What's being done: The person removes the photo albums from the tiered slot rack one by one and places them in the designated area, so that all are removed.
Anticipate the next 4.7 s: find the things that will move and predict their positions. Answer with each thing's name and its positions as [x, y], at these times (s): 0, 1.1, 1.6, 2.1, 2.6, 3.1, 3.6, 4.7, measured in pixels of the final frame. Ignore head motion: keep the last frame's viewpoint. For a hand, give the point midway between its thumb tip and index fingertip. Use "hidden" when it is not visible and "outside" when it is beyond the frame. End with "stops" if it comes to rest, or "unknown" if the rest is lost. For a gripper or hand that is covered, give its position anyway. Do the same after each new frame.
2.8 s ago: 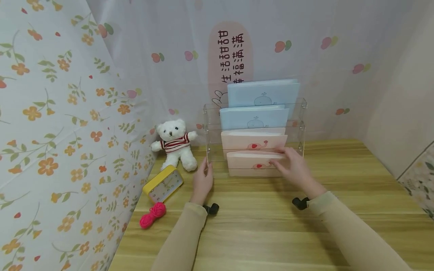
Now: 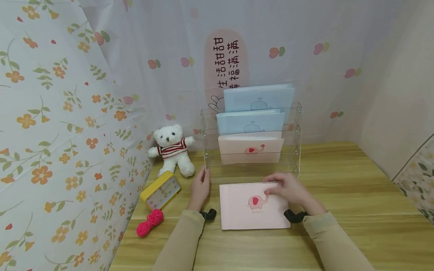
pink elephant photo album: [254, 205] [254, 223] [254, 228] stops
right hand: [266, 189] [266, 209] [268, 215] [268, 216] [269, 208] [285, 152] [278, 135] [264, 139]

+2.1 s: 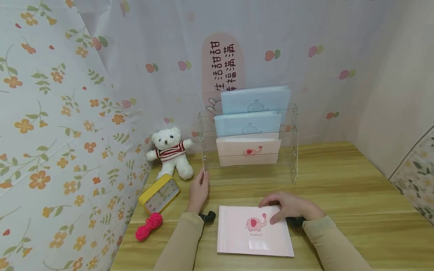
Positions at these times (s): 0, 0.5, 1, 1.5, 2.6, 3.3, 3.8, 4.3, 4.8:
pink elephant photo album: [248, 151] [248, 151] [248, 151] [248, 151] [248, 150] [248, 147] [244, 149] [245, 173] [249, 183]
right hand: [267, 216] [268, 209] [282, 153] [276, 136] [262, 140] [265, 139] [265, 142] [264, 161] [264, 169]

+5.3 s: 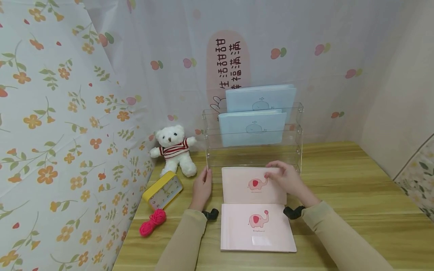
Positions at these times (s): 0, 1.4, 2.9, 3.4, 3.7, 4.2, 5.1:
pink elephant photo album: [254, 186] [254, 196] [253, 199] stops
right hand: [268, 171] [267, 185] [268, 190] [277, 147] [284, 122] [280, 112] [266, 116]

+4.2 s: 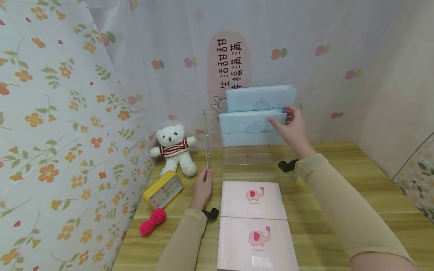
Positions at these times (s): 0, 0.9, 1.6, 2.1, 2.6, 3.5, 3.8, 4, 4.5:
blue whale photo album: [252, 129] [252, 129] [253, 121] [286, 118] [318, 143] [343, 151] [331, 155] [327, 157] [325, 159]
right hand: [280, 112] [267, 116] [271, 113] [309, 118] [353, 149] [371, 155] [354, 151] [349, 152] [346, 152]

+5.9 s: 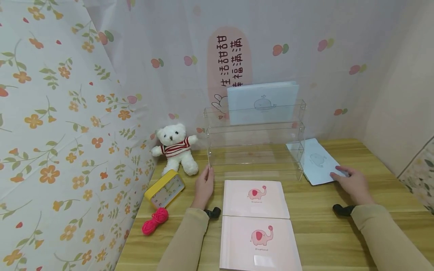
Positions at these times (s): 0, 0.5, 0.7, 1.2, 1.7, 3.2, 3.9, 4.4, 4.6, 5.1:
blue whale photo album: [262, 104] [262, 104] [262, 104] [262, 104] [261, 104] [272, 84] [309, 120] [313, 153] [317, 164] [328, 180]
right hand: [340, 170] [332, 150] [324, 130] [301, 91] [281, 83] [302, 77] [341, 113] [343, 144] [346, 153] [356, 167]

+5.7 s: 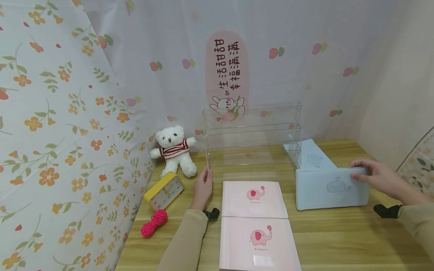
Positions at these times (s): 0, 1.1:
blue whale photo album: [332, 188] [332, 209]
right hand: [353, 173] [343, 191]

